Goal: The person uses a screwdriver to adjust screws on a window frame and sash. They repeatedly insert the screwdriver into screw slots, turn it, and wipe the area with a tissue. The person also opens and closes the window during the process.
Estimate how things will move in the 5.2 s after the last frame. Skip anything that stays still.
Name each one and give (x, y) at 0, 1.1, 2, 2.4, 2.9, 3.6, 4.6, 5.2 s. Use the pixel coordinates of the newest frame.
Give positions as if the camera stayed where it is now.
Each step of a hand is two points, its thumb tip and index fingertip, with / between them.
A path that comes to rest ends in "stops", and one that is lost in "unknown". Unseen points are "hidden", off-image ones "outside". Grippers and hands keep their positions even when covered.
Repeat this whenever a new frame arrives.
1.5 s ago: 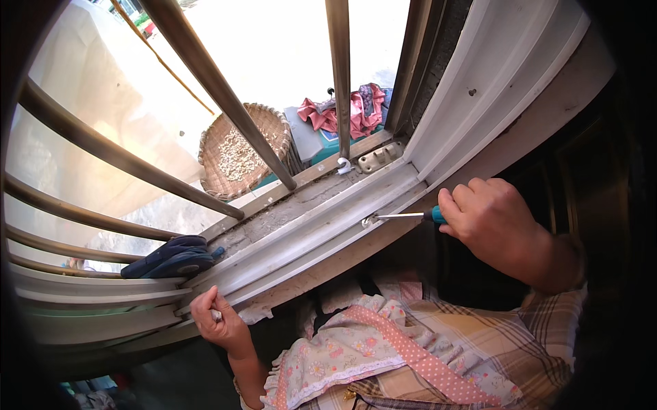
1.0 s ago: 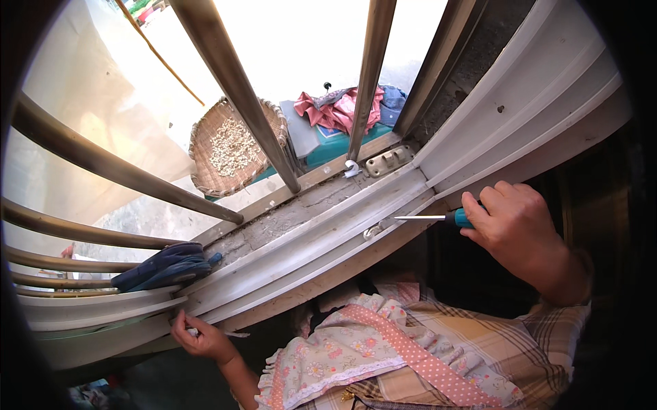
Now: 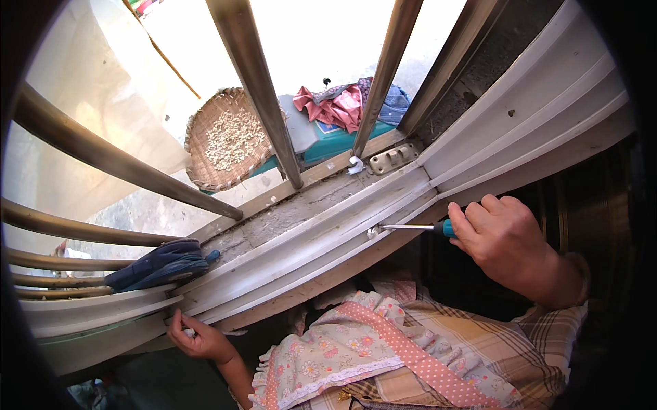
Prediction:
teal-handled screwdriver: (433, 228) (417, 235) (391, 222) (373, 228) (361, 231) (333, 268) (273, 295) (246, 304)
white tissue strip: (230, 333) (218, 340) (196, 316) (196, 311) (194, 306) (221, 335) (219, 338) (216, 348)
small dirty tissue wad: (374, 232) (353, 245) (345, 236) (330, 241) (310, 244) (274, 280) (228, 303) (211, 309)
left hand: (180, 315)/(177, 311) (173, 319)/(167, 313) (183, 298)/(178, 297) (183, 294)/(177, 294) (179, 291)/(174, 292) (178, 304)/(173, 300) (179, 307)/(172, 303) (184, 344)/(179, 342)
right hand: (466, 231)/(460, 209) (449, 235)/(436, 225) (431, 221)/(406, 206) (415, 224)/(391, 207) (396, 229)/(373, 215) (368, 266)/(334, 249) (308, 293)/(276, 277) (279, 300)/(247, 287)

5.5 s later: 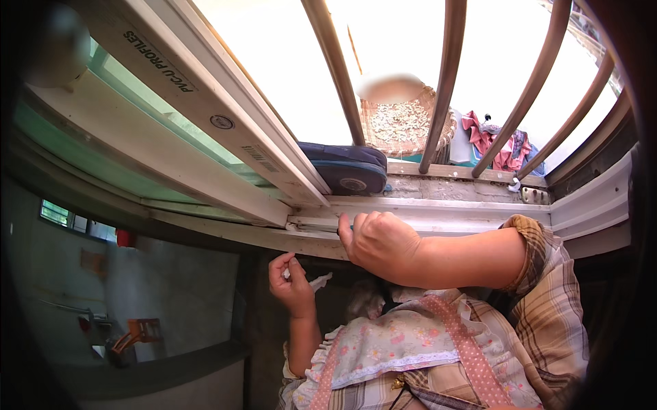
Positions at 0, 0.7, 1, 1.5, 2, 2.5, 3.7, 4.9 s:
white tissue strip: (318, 282) (283, 254) (309, 271) (315, 273) (304, 269) (301, 272) (285, 244) (283, 239)
left hand: (291, 261)/(291, 257) (288, 240)/(283, 234) (291, 232)/(288, 232) (289, 238)/(286, 234) (274, 232)/(271, 238) (275, 231)/(271, 239) (291, 230)/(285, 229) (289, 228)/(284, 228)
right hand: (367, 240)/(350, 218) (368, 238)/(351, 217) (375, 239)/(353, 220) (369, 235)/(353, 215) (361, 236)/(362, 233) (356, 239)/(350, 226) (346, 243)/(355, 232) (348, 243)/(345, 231)

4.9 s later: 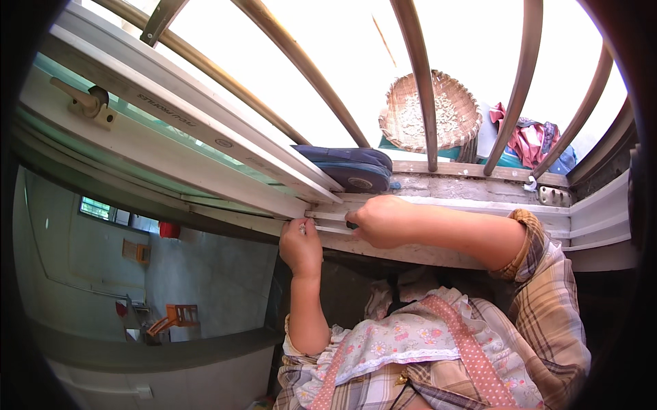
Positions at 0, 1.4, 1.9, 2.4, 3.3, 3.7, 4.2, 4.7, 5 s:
teal-handled screwdriver: (347, 222) (346, 222) (339, 267) (365, 271) (469, 256) (455, 246) (452, 243) (203, 108) (39, 86)
white tissue strip: (304, 231) (316, 254) (285, 297) (272, 272) (300, 238) (285, 237) (302, 239) (288, 240) (287, 238)
small dirty tissue wad: hidden (295, 218) (252, 269) hidden hidden hidden hidden hidden hidden
sliding window sash with latch handle: (113, 159) (113, 159) (113, 159) (113, 159) (109, 156) (104, 164) (85, 159) (75, 151) (68, 160)
left hand: (309, 220)/(306, 220) (296, 215)/(291, 218) (250, 271)/(248, 275) (249, 239)/(238, 236) (281, 196)/(258, 202) (274, 194)/(251, 198) (291, 195)/(266, 199) (278, 194)/(254, 199) (278, 192)/(253, 197)
right hand: (359, 237)/(359, 225) (358, 237)/(351, 218) (355, 281)/(342, 259) (380, 285)/(370, 261) (470, 274)/(469, 246) (457, 274)/(456, 238) (453, 268)/(454, 232) (228, 142)/(208, 104) (64, 98)/(64, 67)

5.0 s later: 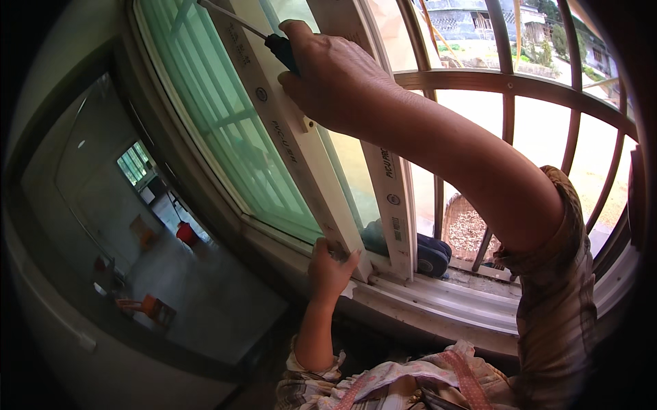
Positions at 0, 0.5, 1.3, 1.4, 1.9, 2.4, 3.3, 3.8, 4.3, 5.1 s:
teal-handled screwdriver: (267, 39) (312, 232) (395, 130) (407, 137) (494, 243) (564, 272) (605, 275) (565, 281) (571, 277) (625, 259)
white tissue strip: (348, 290) (348, 290) (366, 298) (371, 299) hidden hidden (414, 313) (299, 257) (314, 262) hidden
sliding window sash with latch handle: (226, 118) (229, 117) (242, 113) (245, 114) (308, 144) (421, 163) (469, 196) (542, 186) (550, 135) (529, 68)
left hand: (357, 251)/(334, 248) (358, 250)/(335, 245) (378, 257)/(354, 252) (386, 259)/(361, 252) (451, 287)/(430, 276) (518, 306)/(507, 294) (428, 255)/(425, 243) (278, 208)/(270, 206) (307, 213)/(292, 216) (289, 205)/(280, 203)
right hand: (287, 76)/(297, 52) (329, 220)/(323, 208) (377, 151)/(384, 147) (391, 156)/(396, 155) (469, 276)/(476, 254) (539, 301)/(546, 278) (593, 283)/(597, 273) (563, 294)/(577, 278) (568, 292)/(581, 276) (612, 262)/(625, 247)

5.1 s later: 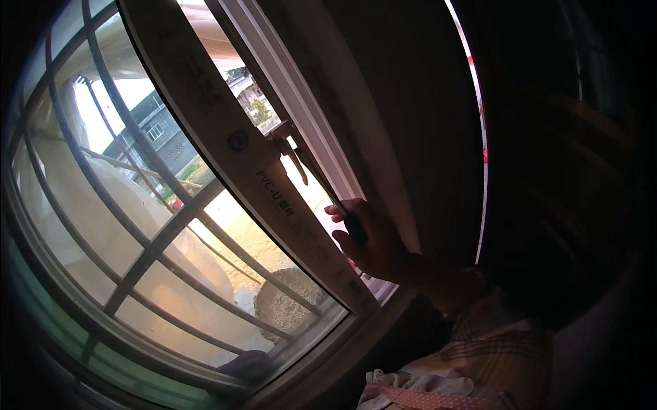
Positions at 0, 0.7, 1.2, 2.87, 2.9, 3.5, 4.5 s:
teal-handled screwdriver: (345, 213) (324, 161) (328, 66) (362, 203) (363, 203) (349, 363) outside
sliding window sash with latch handle: (164, 215) (165, 223) (169, 222) (184, 340) (185, 340) outside outside
left hand: (163, 408)/outside outside (165, 408)/outside outside outside outside outside
right hand: (334, 232)/(333, 211) (310, 192)/(310, 166) (294, 126)/(297, 104) (369, 221)/(354, 202) (369, 221)/(354, 202) (363, 369)/(337, 357) outside

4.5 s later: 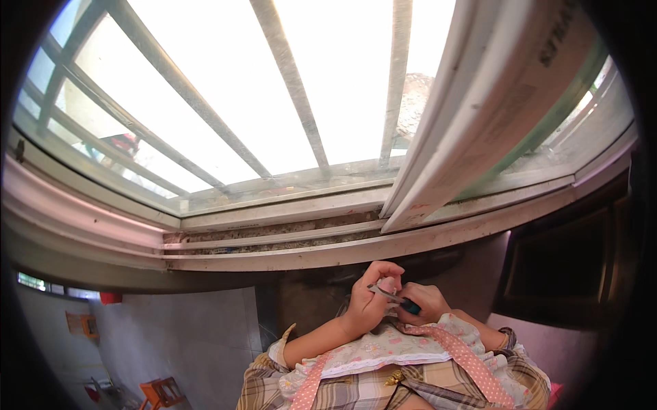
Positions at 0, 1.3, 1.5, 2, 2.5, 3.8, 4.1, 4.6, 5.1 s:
teal-handled screwdriver: (400, 300) (385, 270) (324, 280) (282, 288) (282, 287) (321, 302) (307, 299) (340, 314) (305, 299)
white tissue strip: (389, 297) (354, 278) (306, 281) (268, 288) (268, 288) (302, 304) (288, 302) (310, 312) (283, 295)
sliding window sash marked PVC-U PROFILES: (246, 92) (246, 92) (246, 92) (251, 91) (285, 77) (468, 80) (475, 76) (466, 103) (466, 103)
left hand: (392, 280)/(398, 270) (248, 255)/(244, 251) (163, 240)/(150, 235) (166, 225)/(162, 219) (197, 216)/(190, 213) (359, 175)/(350, 169) (348, 174)/(346, 169) (297, 310)/(310, 299) (278, 293)/(276, 284)
right hand: (396, 310)/(398, 299) (373, 284)/(376, 277) (311, 289)/(317, 283) (273, 301)/(279, 293) (275, 301)/(281, 290) (306, 312)/(315, 306) (296, 310)/(306, 305) (316, 314)/(321, 312) (289, 303)/(292, 301)

